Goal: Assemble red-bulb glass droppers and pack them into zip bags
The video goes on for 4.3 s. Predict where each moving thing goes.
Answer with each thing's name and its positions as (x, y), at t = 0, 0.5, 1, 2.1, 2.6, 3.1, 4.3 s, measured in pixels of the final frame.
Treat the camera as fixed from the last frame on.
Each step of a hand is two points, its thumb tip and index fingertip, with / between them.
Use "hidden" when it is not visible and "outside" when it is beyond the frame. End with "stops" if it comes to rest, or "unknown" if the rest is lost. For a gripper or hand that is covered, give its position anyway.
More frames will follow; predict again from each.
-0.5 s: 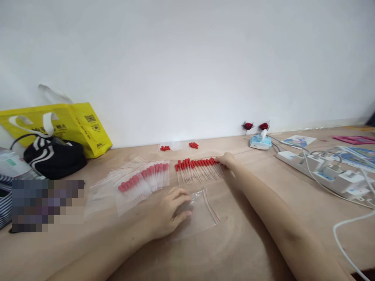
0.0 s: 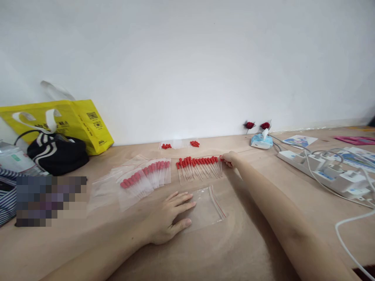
red-bulb glass dropper: (221, 165) (226, 177) (227, 184) (204, 204) (201, 205) (204, 203) (204, 202)
left hand: (189, 222)/(198, 204) (182, 223)/(192, 204) (185, 224)/(194, 202) (188, 225)/(195, 204) (188, 225)/(196, 204) (188, 222)/(194, 202) (184, 220)/(192, 205)
right hand: (219, 155)/(220, 157) (232, 164)/(232, 161) (234, 174)/(235, 172) (213, 204)/(214, 203) (212, 195)/(212, 205) (215, 202)/(223, 206) (216, 158)/(217, 160)

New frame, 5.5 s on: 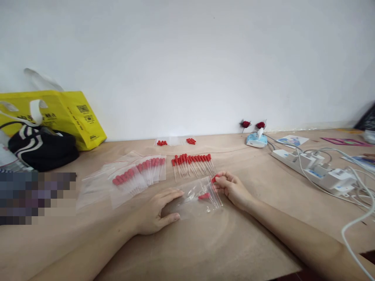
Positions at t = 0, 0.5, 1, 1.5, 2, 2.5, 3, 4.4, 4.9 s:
red-bulb glass dropper: (208, 184) (196, 196) (196, 197) (196, 197) (196, 197) (196, 197) hidden hidden hidden
red-bulb glass dropper: (212, 163) (212, 163) (212, 163) (216, 160) (222, 175) (204, 187) (197, 197) hidden hidden
red-bulb glass dropper: hidden hidden hidden (210, 164) (210, 164) (210, 164) (210, 164) (221, 175) (203, 190)
left hand: (178, 217)/(186, 195) (178, 216)/(185, 196) (177, 217)/(182, 205) (177, 214)/(179, 207) (178, 215)/(184, 199) (178, 214)/(185, 194) (178, 215)/(185, 196) (178, 215)/(186, 201) (178, 213)/(185, 189)
right hand: (215, 178)/(219, 177) (206, 187)/(209, 194) (208, 156)/(211, 158) (215, 149)/(216, 152) (230, 165)/(231, 165) (213, 181)/(215, 182) (204, 190)/(210, 194) (229, 164)/(229, 167) (210, 182)/(211, 184)

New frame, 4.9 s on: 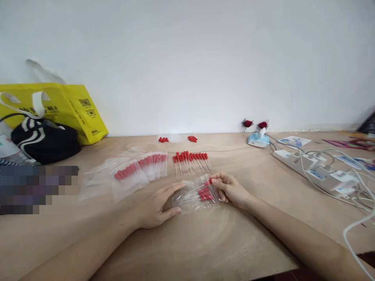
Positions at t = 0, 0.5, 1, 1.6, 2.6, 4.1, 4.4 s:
red-bulb glass dropper: (204, 187) (197, 190) hidden hidden hidden hidden hidden
red-bulb glass dropper: (209, 162) (209, 162) (208, 161) (220, 159) (205, 184) hidden hidden
left hand: (179, 209)/(186, 185) (179, 209)/(186, 192) (178, 204)/(188, 194) (180, 209)/(188, 192) (180, 209)/(186, 189) (195, 194)/(192, 183) (201, 201)/(196, 184)
right hand: (211, 179)/(212, 181) (206, 181)/(209, 187) (204, 155)/(207, 156) (227, 148)/(223, 149) (209, 178)/(211, 179) (210, 182)/(217, 187) (208, 184)/(212, 186)

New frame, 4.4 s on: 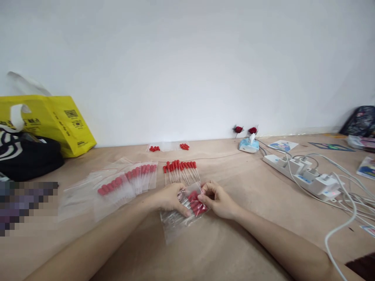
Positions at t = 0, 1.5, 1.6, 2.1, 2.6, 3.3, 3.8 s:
clear zip bag: (183, 211) (111, 200) stops
clear zip bag: hidden (71, 185) (74, 171) (172, 214) (181, 209) (185, 207) (185, 207)
red-bulb glass dropper: (197, 170) (197, 170) (197, 170) (197, 170) (200, 170) (206, 189) (194, 205)
left hand: (190, 216)/(186, 196) (67, 177)/(57, 168) (70, 169)/(61, 158) (173, 203)/(179, 194) (180, 229)/(192, 209) (173, 225)/(182, 205) (176, 226)/(184, 205)
right hand: (198, 196)/(203, 197) (206, 189)/(207, 184) (206, 189)/(207, 183) (200, 163)/(199, 165) (197, 160)/(199, 163) (216, 172)/(218, 177) (203, 203)/(205, 198)

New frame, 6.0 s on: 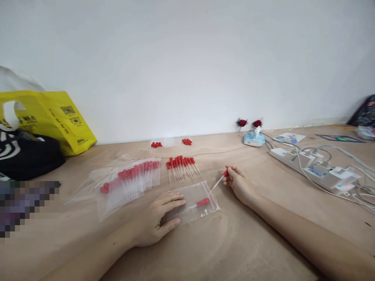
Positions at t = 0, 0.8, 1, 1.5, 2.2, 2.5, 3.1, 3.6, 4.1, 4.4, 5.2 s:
red-bulb glass dropper: (219, 180) (195, 205) (195, 205) (194, 206) (194, 206) (194, 206) hidden hidden hidden hidden hidden
red-bulb glass dropper: hidden hidden hidden (196, 167) (218, 168) (221, 181) (200, 197) (196, 202) (196, 202) (196, 202) hidden
red-bulb glass dropper: hidden hidden hidden (200, 169) (200, 169) (200, 169) (200, 169) (200, 169) (200, 165) (214, 166) (194, 202)
right hand: (226, 167)/(226, 168) (205, 204)/(203, 206) (206, 211)/(201, 207) (199, 163)/(202, 166) (215, 153)/(216, 155) (227, 167)/(226, 168) (208, 192)/(210, 189) (208, 161)/(212, 164) (199, 159)/(200, 159) (219, 150)/(219, 151) (208, 186)/(211, 186)

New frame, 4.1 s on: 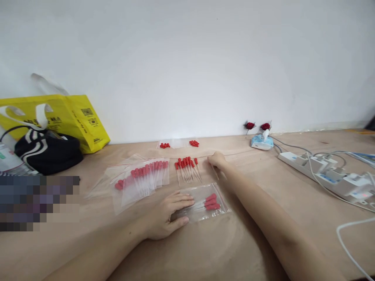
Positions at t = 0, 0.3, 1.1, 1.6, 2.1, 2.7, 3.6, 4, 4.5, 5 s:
red-bulb glass dropper: (209, 165) (224, 166) (208, 198) (203, 202) hidden hidden hidden hidden hidden hidden
red-bulb glass dropper: (198, 166) (198, 166) (198, 166) (198, 166) (198, 166) (204, 163) (226, 178) (216, 188) (204, 195) (202, 196)
right hand: (206, 160)/(208, 160) (227, 151)/(226, 152) (217, 186)/(220, 186) (210, 193)/(215, 196) (209, 166)/(211, 168) (204, 153)/(205, 156) (234, 172)/(237, 171) (221, 181)/(224, 181) (209, 186)/(208, 186) (209, 186)/(210, 188)

